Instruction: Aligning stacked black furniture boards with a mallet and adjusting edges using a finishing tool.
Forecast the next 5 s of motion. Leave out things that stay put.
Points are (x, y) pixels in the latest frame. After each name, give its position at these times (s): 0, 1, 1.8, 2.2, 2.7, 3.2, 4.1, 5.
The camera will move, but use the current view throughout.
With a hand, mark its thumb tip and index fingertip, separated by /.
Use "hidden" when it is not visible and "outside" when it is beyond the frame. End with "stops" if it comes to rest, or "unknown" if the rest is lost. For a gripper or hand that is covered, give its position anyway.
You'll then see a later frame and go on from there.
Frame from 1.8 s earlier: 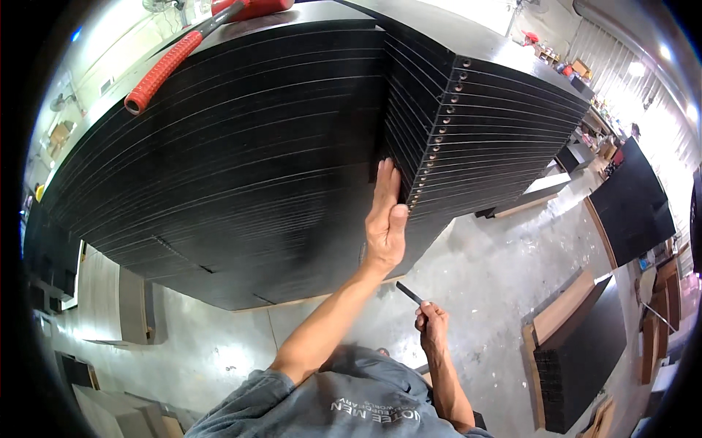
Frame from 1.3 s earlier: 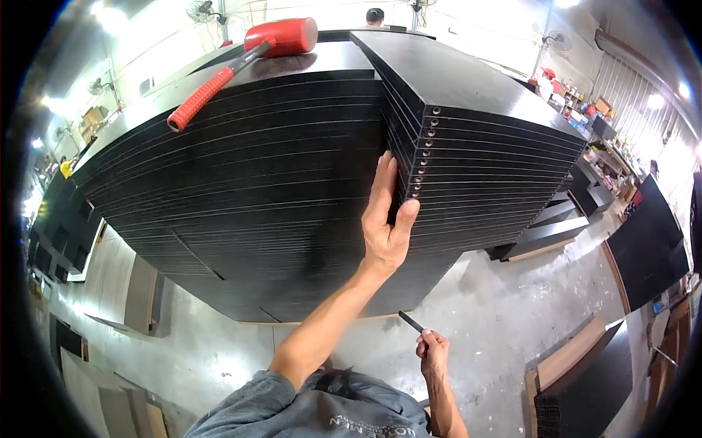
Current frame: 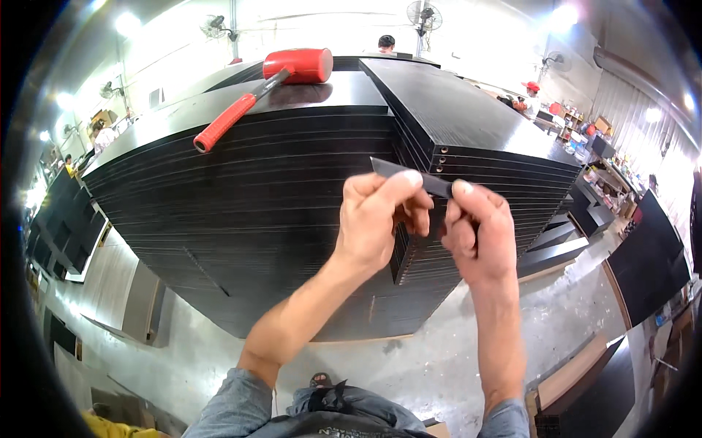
thin dark metal scraper blade: (417, 178) (409, 149) (392, 240) (415, 143) (416, 157) (396, 240) (406, 218) (152, 238)
left hand: (409, 177)/(422, 205) (400, 143)/(422, 165) (387, 232)/(395, 251) (411, 132)/(412, 160) (411, 146)/(411, 172) (390, 231)/(391, 244) (398, 207)/(393, 232) (172, 218)/(185, 229)
right hand: (457, 188)/(453, 220) (457, 148)/(447, 179) (424, 240)/(415, 264) (451, 172)/(431, 201) (446, 183)/(428, 210) (424, 245)/(414, 267) (433, 237)/(413, 256) (369, 297)/(370, 308)

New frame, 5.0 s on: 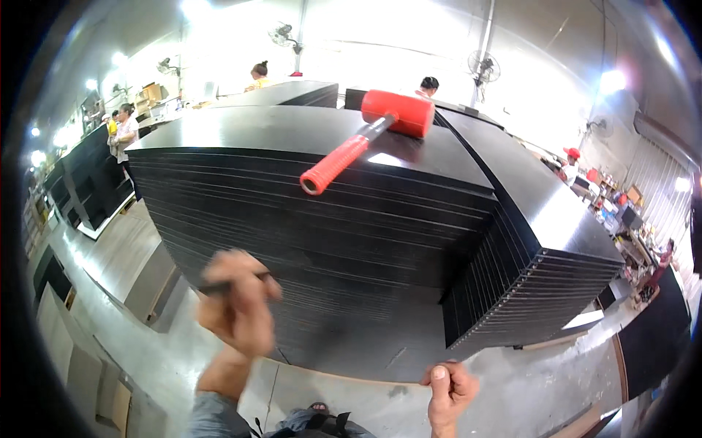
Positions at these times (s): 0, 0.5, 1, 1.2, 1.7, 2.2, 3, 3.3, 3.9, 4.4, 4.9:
thin dark metal scraper blade: (230, 285) hidden hidden hidden (239, 137) hidden hidden hidden hidden hidden hidden
red rubber mallet: (373, 130) (373, 130) (350, 132) (327, 134) (309, 118) stops
stack of black furniture boards: (537, 252) (537, 252) (537, 252) (537, 252) (537, 252) (537, 252) (537, 252) (537, 252) (537, 252) (537, 252) (509, 204)
left hand: (260, 269)/(273, 282) (240, 130)/(232, 131) (238, 130)/(237, 130) (240, 131)/(241, 130) (169, 200)/(168, 189) (397, 421)/(400, 418) (545, 401)/(544, 399) (565, 356)/(564, 354) (545, 318)/(540, 318) (535, 364)/(521, 365) (534, 365)/(520, 365)
right hand: (437, 367)/(432, 375) (294, 197)/(304, 152) (273, 173)/(278, 148) (247, 174)/(258, 152) (284, 322)/(283, 299) outside (524, 409)/(520, 409) (538, 386)/(535, 387) (532, 323)/(527, 325) (510, 247)/(503, 250) (486, 174)/(476, 174)

